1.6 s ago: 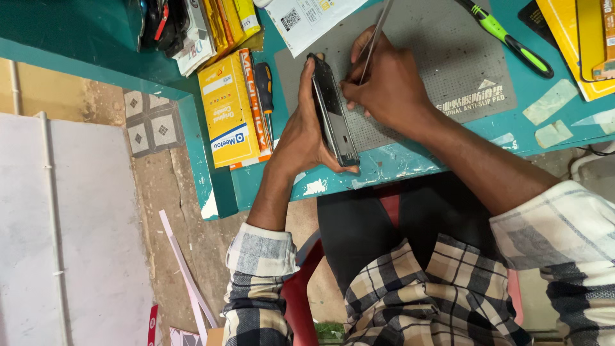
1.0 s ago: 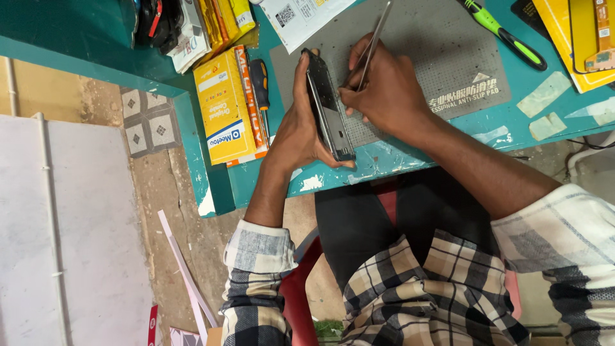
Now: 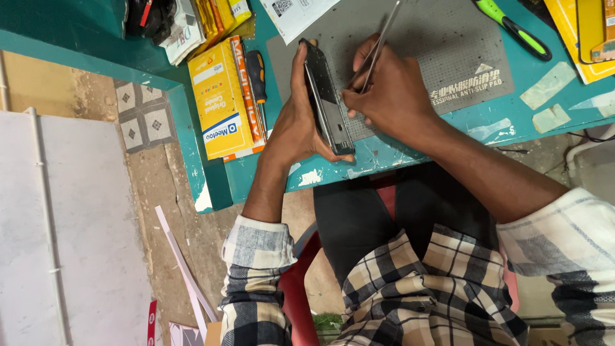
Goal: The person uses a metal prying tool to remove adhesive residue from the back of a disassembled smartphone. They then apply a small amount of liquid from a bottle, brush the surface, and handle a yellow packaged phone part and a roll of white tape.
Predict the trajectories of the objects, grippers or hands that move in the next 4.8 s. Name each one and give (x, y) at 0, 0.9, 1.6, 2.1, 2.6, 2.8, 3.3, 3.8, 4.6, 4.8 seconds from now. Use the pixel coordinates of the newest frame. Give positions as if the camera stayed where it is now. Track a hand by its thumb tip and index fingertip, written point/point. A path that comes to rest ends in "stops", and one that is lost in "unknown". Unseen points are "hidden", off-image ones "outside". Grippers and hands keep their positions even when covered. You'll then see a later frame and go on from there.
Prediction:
disassembled smartphone: (327, 97) (325, 94) (325, 92) (322, 90) (313, 86) (308, 79) (309, 77) (304, 80) stops
metal tweezers: (376, 48) (377, 63) (382, 83) (382, 89) (371, 79) (363, 67) (361, 57) (366, 68) (363, 67) (375, 69)
left hand: (353, 169)/(298, 50) (354, 161)/(296, 46) (354, 160)/(294, 46) (354, 153)/(293, 40) (350, 153)/(279, 43) (349, 146)/(274, 35) (347, 139)/(271, 33) (349, 139)/(263, 43) stops
right hand: (345, 92)/(360, 70) (347, 103)/(361, 83) (352, 120)/(365, 104) (353, 129)/(366, 110) (354, 123)/(361, 103) (350, 113)/(353, 87) (349, 110)/(353, 85) (350, 110)/(355, 84) (350, 111)/(353, 86) (353, 106)/(363, 85)

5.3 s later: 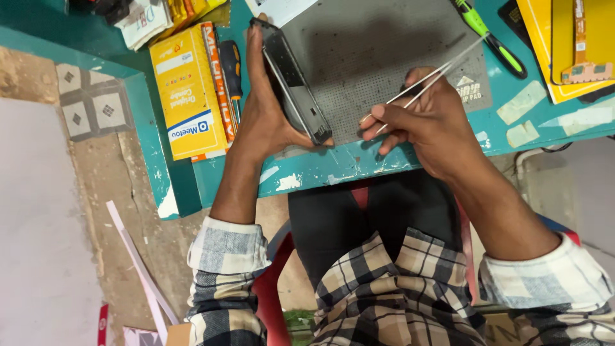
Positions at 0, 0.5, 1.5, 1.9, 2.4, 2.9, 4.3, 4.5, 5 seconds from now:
disassembled smartphone: (291, 82) (296, 82) (301, 92) (300, 101) stops
metal tweezers: (421, 86) (438, 99) outside outside outside outside outside (318, 5) (322, 4)
left hand: (327, 145)/(250, 38) (326, 144)/(256, 38) (325, 164)/(272, 38) (320, 170)/(268, 48) stops
right hand: (382, 107)/(403, 83) (397, 117)/(405, 104) (323, 32)/(331, 14) (312, 27)/(323, 4) (310, 32)/(323, 9) (309, 29)/(323, 7) (303, 52)/(307, 29) stops

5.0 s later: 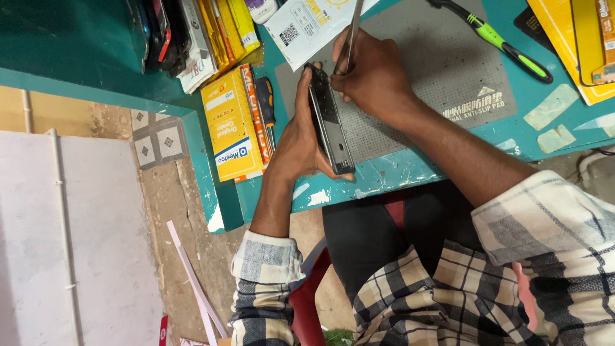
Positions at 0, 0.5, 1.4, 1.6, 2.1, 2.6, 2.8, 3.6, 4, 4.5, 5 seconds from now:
metal tweezers: (351, 37) (351, 40) (357, 64) (358, 69) (365, 70) (364, 70) (363, 73) (366, 75) (362, 81) (363, 107) (362, 121)
right hand: (331, 78)/(340, 60) (333, 81)/(340, 62) (341, 111)/(346, 93) (342, 114)/(347, 98) (341, 110)/(349, 99) (344, 113)/(349, 101) (344, 116)/(349, 103) (345, 117)/(352, 104) (343, 124)/(350, 111) (350, 148)/(355, 132) (352, 163)/(356, 149)

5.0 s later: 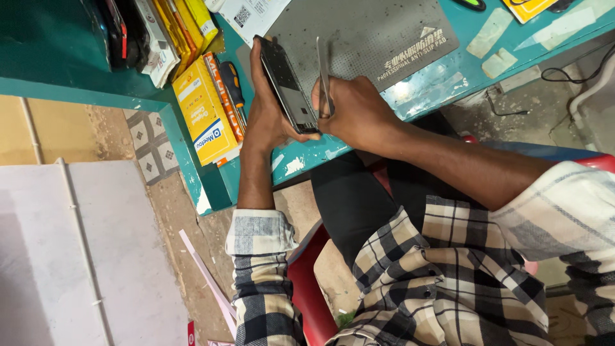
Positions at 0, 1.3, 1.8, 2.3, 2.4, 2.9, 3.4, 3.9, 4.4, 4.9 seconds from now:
disassembled smartphone: (287, 86) (270, 69) (274, 62) (267, 65) (267, 67) (268, 81) (273, 91) (270, 85) (272, 81) (265, 84)
metal tweezers: (323, 79) (369, 25) (377, 57) (369, 121) (368, 123) (369, 122) (362, 123) (347, 108) (344, 105) (344, 97)
left hand: (327, 145)/(254, 43) (321, 125)/(226, 38) (318, 124)/(239, 25) (311, 89)/(238, 39) (308, 87)/(240, 48) (252, 95)/(231, 58) (264, 134)/(233, 78) (283, 135)/(226, 73) (295, 120)/(239, 67) (304, 108)/(249, 82)
right hand: (322, 123)/(323, 107) (334, 61)/(343, 46) (328, 72)/(328, 55) (350, 120)/(343, 101) (352, 124)/(346, 104) (352, 123)/(345, 104) (345, 119)/(337, 97) (330, 100)/(325, 81) (326, 99)/(321, 80) (326, 93)/(323, 75)

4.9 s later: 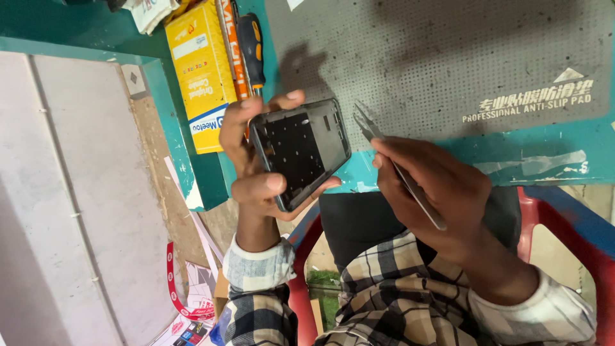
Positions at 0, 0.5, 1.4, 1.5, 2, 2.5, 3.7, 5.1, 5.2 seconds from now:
disassembled smartphone: (301, 151) (293, 151) (243, 199) (245, 201) (235, 220) (231, 196) (231, 202) (214, 190) (227, 178)
metal tweezers: (401, 169) (396, 158) (383, 127) stops
green and black toothbrush: outside outside outside outside (499, 128) (433, 203) outside stops
dark bottle with needle tip: hidden hidden hidden hidden outside outside outside (373, 52) (372, 55)
left hand: (345, 178)/(280, 170) (339, 183)/(271, 169) (171, 246)/(190, 149) (184, 249)/(200, 144) (244, 291)/(210, 156) (156, 243)/(197, 134) (267, 260)/(169, 200) (202, 254)/(160, 165) (150, 211)/(167, 137)
right hand: (378, 156)/(382, 137) (374, 149)/(377, 126) (444, 81)/(427, 61) (542, 27)/outside (472, 139)/(429, 132) (437, 194)/(402, 202) outside (391, 56)/(371, 35) (386, 57)/(374, 41)

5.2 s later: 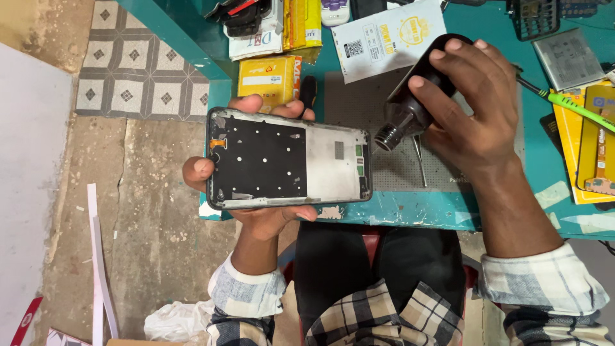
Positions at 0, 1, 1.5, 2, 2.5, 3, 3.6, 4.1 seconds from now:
disassembled smartphone: (288, 161) (276, 151) (328, 135) (358, 141) (361, 144) (367, 142) stops
metal tweezers: (420, 159) (420, 159) (420, 159) (420, 159) (421, 143) (536, 104) (458, 83) (446, 91)
dark bottle with needle tip: (424, 90) (413, 101) (493, 27) (471, 38) (471, 38) hidden hidden hidden
left hand: (203, 180)/(248, 115) (186, 169)/(229, 105) (355, 184)/(296, 128) (373, 187)/(354, 130) (374, 188)/(362, 136) (376, 187)/(364, 138) (376, 183)/(363, 139) (377, 188)/(366, 138)
right hand: (406, 101)/(415, 85) (402, 110)/(404, 93) (466, 34)/(509, 10) unknown

